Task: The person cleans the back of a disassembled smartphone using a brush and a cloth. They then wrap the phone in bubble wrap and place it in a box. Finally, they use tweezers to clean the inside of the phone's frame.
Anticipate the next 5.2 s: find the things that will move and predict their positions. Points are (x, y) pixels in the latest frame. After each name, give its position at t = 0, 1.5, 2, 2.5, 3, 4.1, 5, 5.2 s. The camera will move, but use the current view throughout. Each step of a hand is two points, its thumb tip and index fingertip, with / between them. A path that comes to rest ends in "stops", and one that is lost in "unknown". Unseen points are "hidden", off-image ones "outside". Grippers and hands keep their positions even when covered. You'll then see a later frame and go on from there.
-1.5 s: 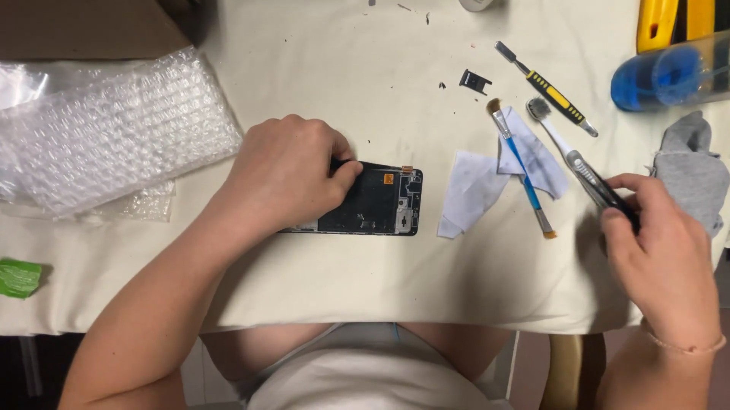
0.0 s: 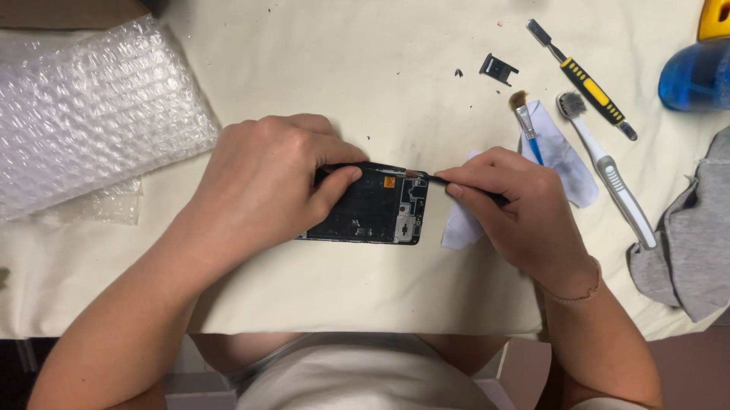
black fine-point tweezers: (342, 167) (332, 160) (335, 158) (340, 153) (339, 152) (331, 152) stops
black tweezers with silver tips: (473, 189) (448, 175) stops

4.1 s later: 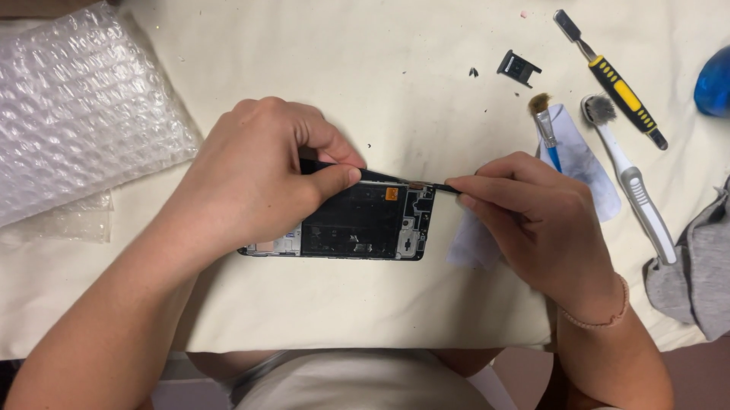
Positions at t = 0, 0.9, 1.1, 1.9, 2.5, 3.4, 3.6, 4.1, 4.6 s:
black disassembled smartphone frame: (336, 220) (336, 220) (336, 220) (336, 220) (336, 220) (336, 220) (340, 219) (373, 214) (373, 214)
black fine-point tweezers: (327, 165) (324, 166) (325, 166) (324, 166) (324, 167) (324, 169) (319, 156) (323, 228) (318, 205)
black tweezers with silver tips: (459, 191) (458, 193) (458, 193) (455, 194) (454, 194) (467, 204) (463, 242) (466, 143) (429, 176)
left hand: (353, 170)/(360, 183) (351, 169)/(357, 187) (351, 169)/(359, 186) (351, 169)/(357, 186) (350, 169)/(355, 187) (350, 173)/(357, 186) (337, 161)/(345, 171) (308, 229)/(316, 238) (296, 199)/(304, 223)
right hand: (470, 192)/(453, 183) (468, 193)/(451, 183) (471, 193)/(452, 184) (467, 193)/(447, 184) (469, 195)/(448, 186) (465, 203)/(454, 191) (412, 267)/(438, 200) (443, 164)/(466, 116) (430, 180)/(391, 172)

